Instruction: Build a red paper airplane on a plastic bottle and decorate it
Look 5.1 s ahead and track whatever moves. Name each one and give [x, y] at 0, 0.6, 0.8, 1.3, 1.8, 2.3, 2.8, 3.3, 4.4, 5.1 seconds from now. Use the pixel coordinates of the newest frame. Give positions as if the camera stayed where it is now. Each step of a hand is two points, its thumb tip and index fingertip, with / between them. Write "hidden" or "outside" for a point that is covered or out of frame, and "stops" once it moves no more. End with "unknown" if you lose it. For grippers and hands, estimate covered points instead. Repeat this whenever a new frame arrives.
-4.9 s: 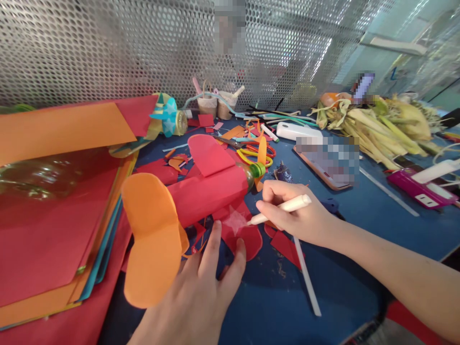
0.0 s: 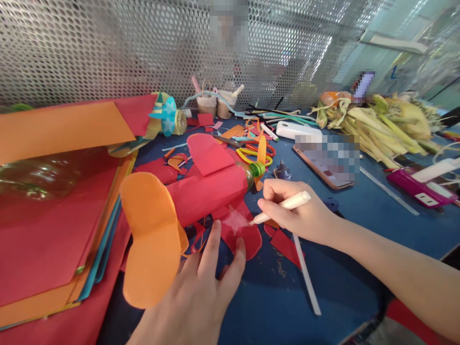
right hand: [260, 202]/[280, 211] [263, 202]/[283, 210] [261, 202]/[281, 210] [258, 202]/[278, 211] [256, 197]/[271, 208] stops

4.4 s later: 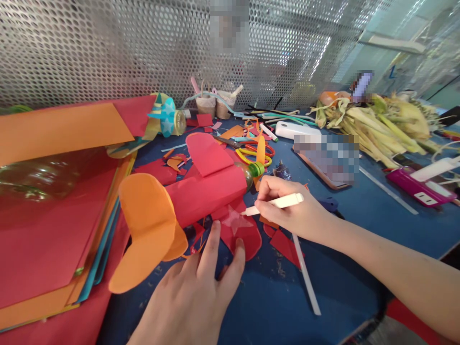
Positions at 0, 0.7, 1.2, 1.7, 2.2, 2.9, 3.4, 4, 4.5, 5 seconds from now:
white marker pen: [272, 205] [274, 204] [274, 204] [274, 204] [273, 205] [304, 179] [310, 176] [312, 171] [302, 173] [329, 171]
left hand: [197, 285]/[240, 246] [193, 287]/[240, 248] [191, 286]/[241, 247] [189, 286]/[239, 248] [189, 284]/[239, 247] [191, 282]/[237, 246] [192, 279]/[225, 248] [141, 152]/[147, 148] [195, 149]/[196, 145] [223, 145]/[223, 137]
right hand: [257, 205]/[269, 208] [259, 204]/[271, 206] [259, 204]/[270, 206] [258, 204]/[270, 206] [257, 204]/[269, 207] [290, 164]/[298, 182] [301, 151]/[301, 178] [309, 144]/[299, 174] [297, 151]/[288, 177] [329, 145]/[311, 170]

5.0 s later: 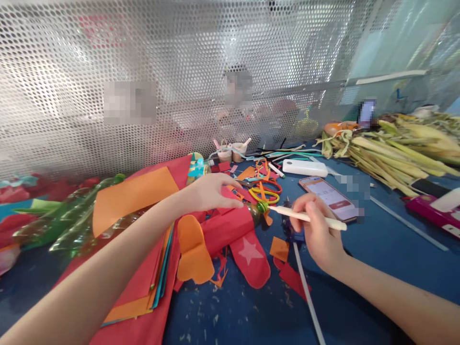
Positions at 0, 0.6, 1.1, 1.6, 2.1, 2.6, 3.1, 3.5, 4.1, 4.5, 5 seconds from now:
white marker pen: [308, 218] [310, 216] [313, 216] [325, 213] [322, 219] [320, 221] [290, 230] [274, 247] stops
red paper and bottle airplane: [225, 229] [222, 220] [224, 218] [224, 213] [224, 208] [223, 211] [234, 209] [241, 220] [245, 222] [246, 220] [244, 215]
left hand: [238, 195]/[238, 187] [246, 205]/[248, 200] [239, 190]/[238, 189] unknown
right hand: [304, 200]/[297, 216] [307, 199]/[299, 216] [312, 198]/[302, 215] [324, 197]/[316, 207] [320, 203]/[310, 213] [319, 207]/[308, 217] [278, 222]/[281, 231] [261, 246]/[264, 249] [258, 248]/[266, 250] [262, 244]/[264, 251] [261, 242]/[263, 249]

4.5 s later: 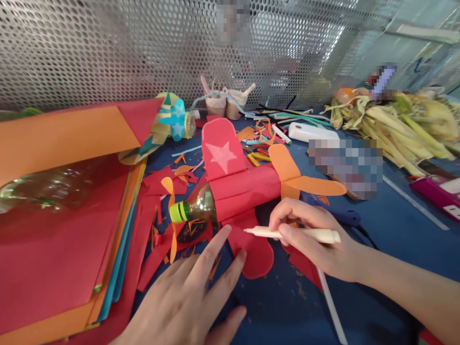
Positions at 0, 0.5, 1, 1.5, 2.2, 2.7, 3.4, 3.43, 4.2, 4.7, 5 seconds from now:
white marker pen: [292, 234] [295, 232] [286, 233] [275, 236] [279, 231] [285, 236] [275, 240] [275, 238] [282, 235] [296, 239] [297, 241]
right hand: [278, 228]/[278, 237] [280, 227]/[278, 235] [271, 235]/[275, 235] [263, 239]/[268, 239] [264, 227]/[276, 238] [270, 229]/[284, 242] [262, 235]/[271, 247] [261, 234]/[270, 245] [268, 228]/[278, 241] [282, 230]/[292, 244] [284, 233]/[293, 247]

